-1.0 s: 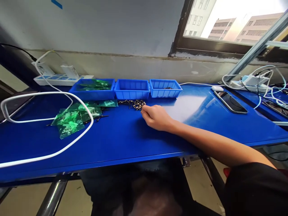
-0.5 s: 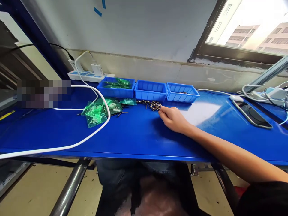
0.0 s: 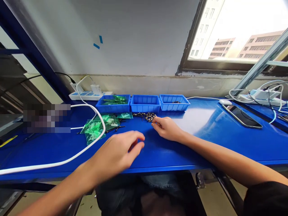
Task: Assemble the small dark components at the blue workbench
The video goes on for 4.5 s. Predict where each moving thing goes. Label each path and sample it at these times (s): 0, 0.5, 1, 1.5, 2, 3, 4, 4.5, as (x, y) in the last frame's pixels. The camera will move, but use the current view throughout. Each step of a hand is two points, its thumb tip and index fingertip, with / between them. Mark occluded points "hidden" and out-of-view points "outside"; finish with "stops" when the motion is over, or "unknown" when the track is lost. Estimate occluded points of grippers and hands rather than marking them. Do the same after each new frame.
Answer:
left hand: (143, 136)/(144, 133) (155, 118)/(156, 118) (155, 118)/(154, 122) (155, 119)/(153, 123) (155, 117)/(151, 124) (156, 118)/(151, 122) (153, 116)/(152, 118) (153, 116)/(152, 118)
right hand: (152, 124)/(153, 128) (158, 117)/(157, 120) (159, 117)/(156, 117) (158, 116)/(156, 115) (158, 118)/(156, 117) (159, 119)/(155, 118) (158, 117)/(156, 117) (158, 117)/(157, 114)

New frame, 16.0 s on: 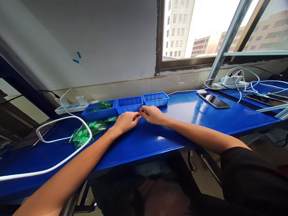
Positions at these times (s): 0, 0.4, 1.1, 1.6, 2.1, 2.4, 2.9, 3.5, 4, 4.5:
left hand: (139, 117)/(137, 121) (140, 116)/(139, 120) (139, 116)/(138, 120) (138, 117)/(137, 116) (139, 117)/(138, 118) (139, 117)/(138, 118) (139, 117)/(139, 117) stops

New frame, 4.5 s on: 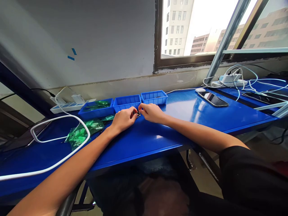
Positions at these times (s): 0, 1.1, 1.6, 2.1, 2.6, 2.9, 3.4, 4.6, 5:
small dark component: (136, 113) (136, 116) (136, 115) (137, 115) (137, 115) (136, 115) (136, 114) (136, 113) (140, 108)
left hand: (137, 114)/(137, 114) (134, 119)/(135, 122) (136, 120)/(134, 122) (136, 122)/(134, 123) (136, 121)/(133, 123) (135, 121)/(133, 123) (135, 118)/(135, 122) (133, 115)/(133, 119) (134, 116)/(133, 118)
right hand: (140, 110)/(138, 111) (138, 115)/(136, 117) (137, 116)/(138, 118) (135, 116)/(138, 118) (136, 116)/(137, 118) (137, 116)/(136, 117) (137, 116)/(135, 114) (139, 113)/(138, 115) (141, 108)/(140, 111)

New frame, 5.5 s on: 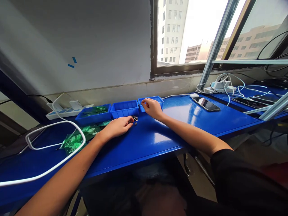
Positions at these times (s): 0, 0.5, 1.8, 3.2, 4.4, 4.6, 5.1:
left hand: (132, 124)/(133, 123) (130, 124)/(130, 124) (135, 119)/(133, 117) (132, 122)/(135, 115) stops
right hand: (142, 104)/(140, 105) (139, 107)/(138, 106) (133, 121)/(132, 120) (134, 122)/(133, 122) stops

